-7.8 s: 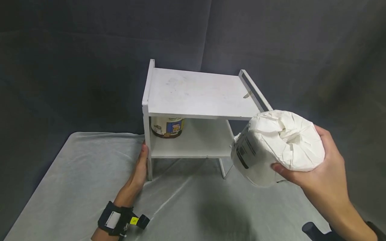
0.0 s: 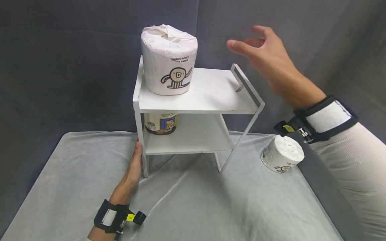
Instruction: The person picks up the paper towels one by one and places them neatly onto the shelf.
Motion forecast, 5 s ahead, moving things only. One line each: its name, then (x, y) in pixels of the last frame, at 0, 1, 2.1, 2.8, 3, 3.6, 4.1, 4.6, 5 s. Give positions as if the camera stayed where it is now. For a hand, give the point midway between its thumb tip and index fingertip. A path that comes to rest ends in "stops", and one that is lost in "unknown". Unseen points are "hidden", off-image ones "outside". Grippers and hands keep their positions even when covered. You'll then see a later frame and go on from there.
right hand: (241, 41) (286, 75) (296, 129) (293, 150) (293, 152) (286, 149) (282, 145) stops

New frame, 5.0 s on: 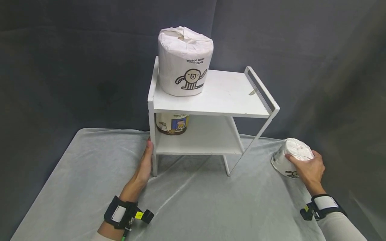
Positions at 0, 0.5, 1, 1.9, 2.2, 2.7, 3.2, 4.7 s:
white wrapped paper roll with cartoon print: (292, 158) (296, 157) (300, 159) (295, 167) (294, 170) (292, 173) (289, 174) (283, 118)
right hand: (295, 151) (299, 151) (302, 151) (299, 157) (296, 159) (296, 162) (291, 162) (288, 108)

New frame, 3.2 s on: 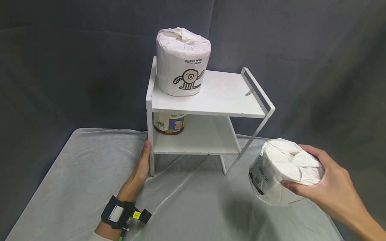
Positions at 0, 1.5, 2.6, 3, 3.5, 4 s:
white wrapped paper roll with cartoon print: (284, 172) (278, 117) (249, 83) (238, 78) (233, 72) (230, 69)
right hand: (286, 161) (283, 108) (251, 71) (240, 68) (239, 62) (234, 60)

